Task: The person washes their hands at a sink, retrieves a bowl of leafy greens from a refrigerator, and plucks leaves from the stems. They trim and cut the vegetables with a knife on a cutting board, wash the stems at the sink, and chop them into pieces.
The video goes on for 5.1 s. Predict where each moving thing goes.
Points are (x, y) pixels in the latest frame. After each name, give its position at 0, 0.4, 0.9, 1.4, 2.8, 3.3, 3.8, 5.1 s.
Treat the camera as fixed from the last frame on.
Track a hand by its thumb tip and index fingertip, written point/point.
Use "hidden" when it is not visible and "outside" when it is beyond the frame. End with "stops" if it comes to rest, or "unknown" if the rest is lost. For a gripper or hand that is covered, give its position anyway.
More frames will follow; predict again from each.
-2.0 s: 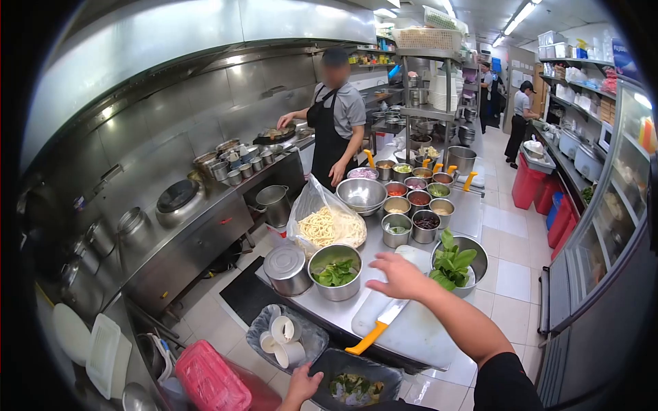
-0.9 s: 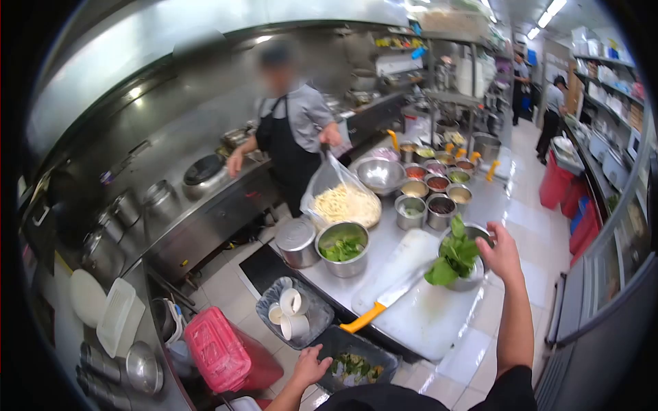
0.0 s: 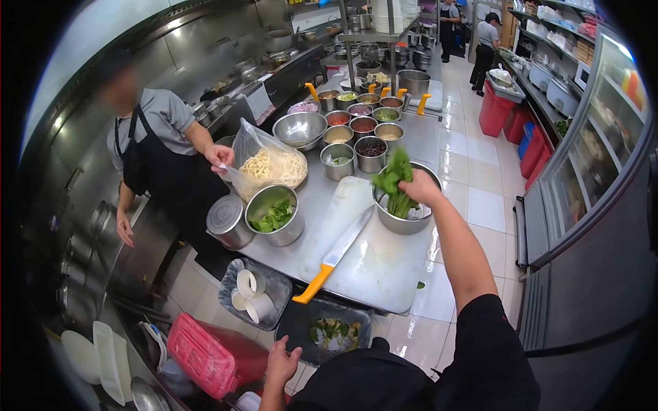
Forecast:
chef's knife with orange handle: (334, 256) (334, 256) (334, 256) (334, 256) (340, 255) (325, 272) (323, 292) (328, 306)
bunch of leafy greens: (396, 183) (397, 189) (381, 188) (402, 201) stops
single bok choy stalk: hidden hidden hidden (378, 187) (352, 259) (351, 267) (346, 268) (359, 282)
left hand: (300, 350)/(285, 337) (300, 352)/(286, 340) (298, 354)/(284, 342) (291, 357)/(276, 345) (314, 294)/(302, 272) (310, 316)/(302, 289) (303, 325)/(296, 320) (308, 339)/(304, 330)
right hand: (397, 185)/(400, 178) (424, 158)/(437, 146) (385, 211)/(390, 194) (376, 179)/(380, 186) (346, 267)/(351, 252) (352, 275)/(351, 264) (348, 274)/(347, 264) (350, 273)/(356, 264)

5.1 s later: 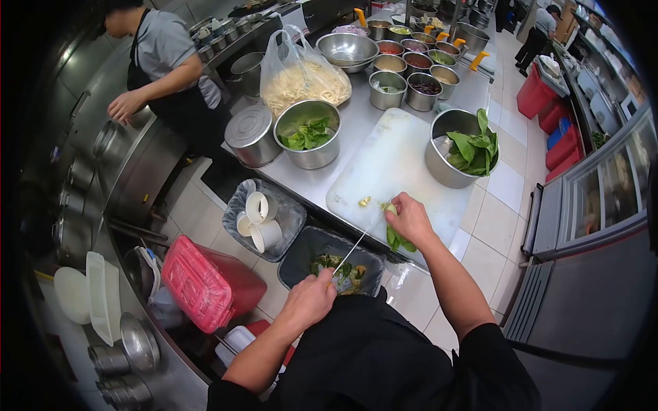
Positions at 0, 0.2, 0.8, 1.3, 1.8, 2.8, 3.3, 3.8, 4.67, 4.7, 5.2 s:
chef's knife with orange handle: (355, 247) (357, 240) (353, 235) (364, 243) (363, 247) (365, 237) (366, 242) (328, 239) (296, 227) (296, 232) (285, 281)
single bok choy stalk: (396, 226) (397, 225) (406, 207) (413, 211) (413, 217) (406, 199) (405, 199) (407, 199) (432, 224) (425, 218) (281, 134)
left hand: (332, 285)/(329, 273) (332, 282)/(328, 271) (330, 278)/(324, 274) (342, 280)/(335, 274) (341, 290)/(332, 284) (333, 283)/(326, 276) (342, 276)/(333, 272) (293, 281)/(286, 278) (282, 228)/(291, 227) (280, 234)/(289, 232) (270, 298)/(273, 293)
right hand: (389, 213)/(396, 205) (390, 213)/(396, 206) (404, 217)/(397, 207) (401, 224)/(399, 213) (395, 227)/(398, 215) (398, 222)/(400, 215) (397, 223)/(399, 216) (404, 220)/(396, 205) (426, 232)/(426, 220) (421, 228)/(421, 215) (287, 138)/(283, 121)

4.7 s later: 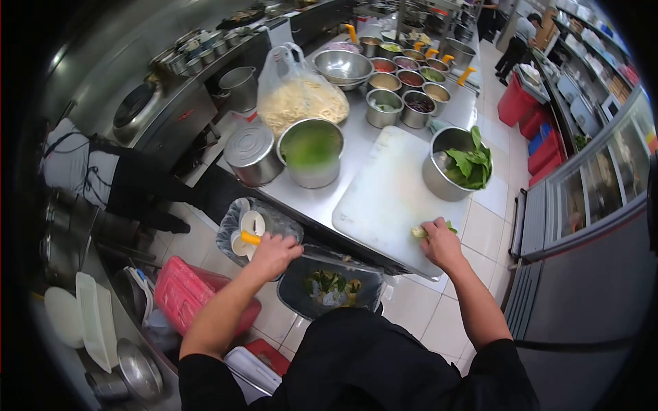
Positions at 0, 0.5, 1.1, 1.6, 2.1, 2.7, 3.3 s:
chef's knife with orange handle: (306, 252) (297, 300) (295, 294) (295, 299) (305, 276) (325, 284) (327, 272)
single bok choy stalk: (429, 231) (291, 153) hidden hidden hidden hidden hidden
left hand: (288, 254)/(297, 252) (278, 318)/(281, 312) (285, 322)/(281, 323) (288, 333)/(283, 334) (296, 317)/(294, 321) (312, 320)/(310, 322) (313, 311)/(312, 313)
right hand: (426, 240)/(424, 228) (298, 158)/(293, 141) (317, 310)/(303, 279) (352, 296)/(351, 279) (439, 219)/(447, 218) (462, 170)/(459, 165) (467, 157)/(462, 153)

